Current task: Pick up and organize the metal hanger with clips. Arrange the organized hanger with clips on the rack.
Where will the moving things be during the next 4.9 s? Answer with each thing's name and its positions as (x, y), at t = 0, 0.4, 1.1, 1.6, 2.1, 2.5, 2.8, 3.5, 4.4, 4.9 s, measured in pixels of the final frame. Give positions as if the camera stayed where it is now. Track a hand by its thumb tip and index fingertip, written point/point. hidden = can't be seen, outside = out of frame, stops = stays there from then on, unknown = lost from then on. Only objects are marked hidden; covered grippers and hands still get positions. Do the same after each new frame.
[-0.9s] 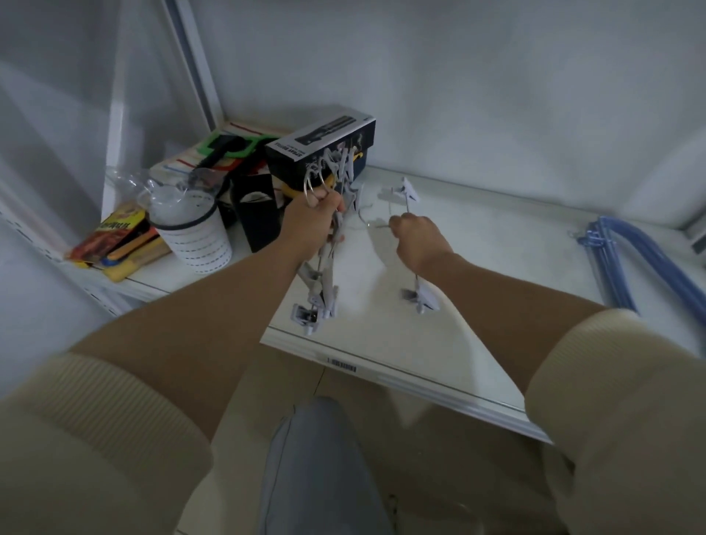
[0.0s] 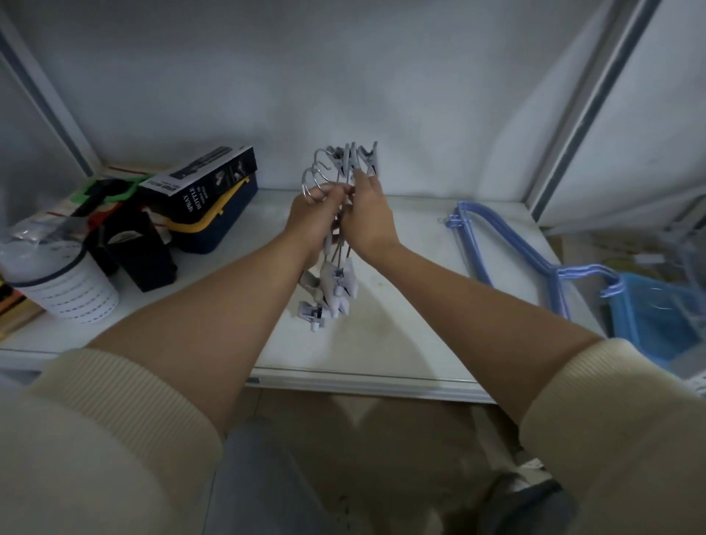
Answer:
metal hanger with white clips: hidden hidden (262, 274) (259, 284) (253, 286) (256, 282) (256, 282) (248, 283) (245, 283) (251, 281)
metal hanger with white clips: hidden hidden (276, 264) (282, 278) (281, 279) (284, 275) (288, 278) (278, 280) (278, 280) (284, 277)
metal hanger with white clips: hidden hidden (292, 266) (305, 279) (317, 279) (323, 281) stops
metal hanger with white clips: (353, 223) (359, 225) (306, 261) (314, 266) (328, 268) (336, 255) (360, 275) (360, 281) stops
left hand: (341, 193)/(354, 192) (340, 193)/(357, 194) (280, 250)/(279, 246) (269, 268)/(270, 269) (262, 266)/(258, 276) (278, 289)/(273, 285) (299, 278)/(284, 270) (246, 300)/(243, 297) (245, 294)/(247, 288) (286, 292)/(278, 300)
right hand: (356, 209)/(352, 176) (337, 224)/(333, 221) (290, 275)/(290, 266) (304, 288)/(300, 280) (319, 282)/(309, 278) (328, 270)/(327, 271) (356, 280)/(359, 284) (300, 243)/(295, 246) (285, 233)/(282, 229) (310, 228)/(309, 221)

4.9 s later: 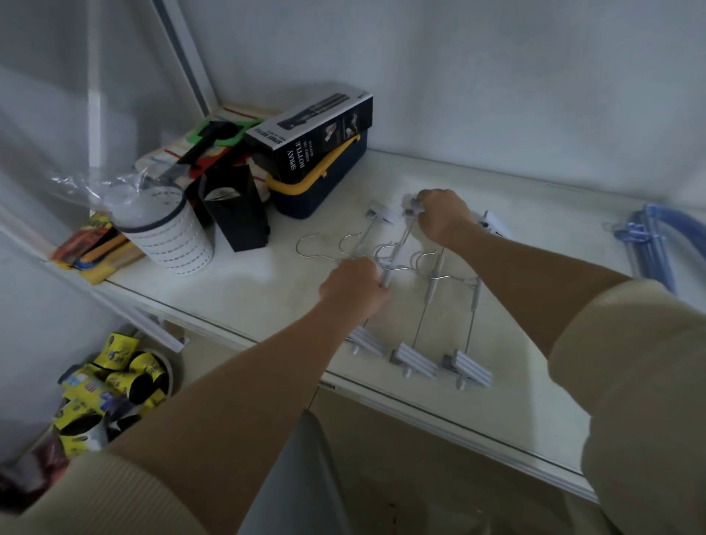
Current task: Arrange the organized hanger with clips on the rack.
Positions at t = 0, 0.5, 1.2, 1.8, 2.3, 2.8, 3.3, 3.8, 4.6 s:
metal hanger with white clips: (386, 274) (383, 281) (385, 290) stops
metal hanger with white clips: (434, 282) (434, 282) (434, 282) (427, 288) (418, 296) (412, 302) stops
metal hanger with white clips: (477, 293) (477, 293) (477, 293) (477, 293) (477, 293) (477, 293) (474, 287) (464, 308) (461, 312)
left hand: (382, 288)/(371, 295) (365, 303)/(370, 305) (391, 283)/(389, 282) (420, 306)/(418, 314) (410, 319)/(404, 322) (442, 291)/(434, 301) (471, 299)/(462, 311) (451, 326)/(451, 334) (455, 324)/(450, 336)
right hand: (424, 210)/(424, 200) (419, 212)/(418, 205) (442, 211)/(440, 195) (462, 214)/(458, 209) (460, 229)/(452, 228) (490, 218)/(486, 206) (499, 219)/(497, 220) (509, 242)/(499, 230) (494, 241)/(490, 235)

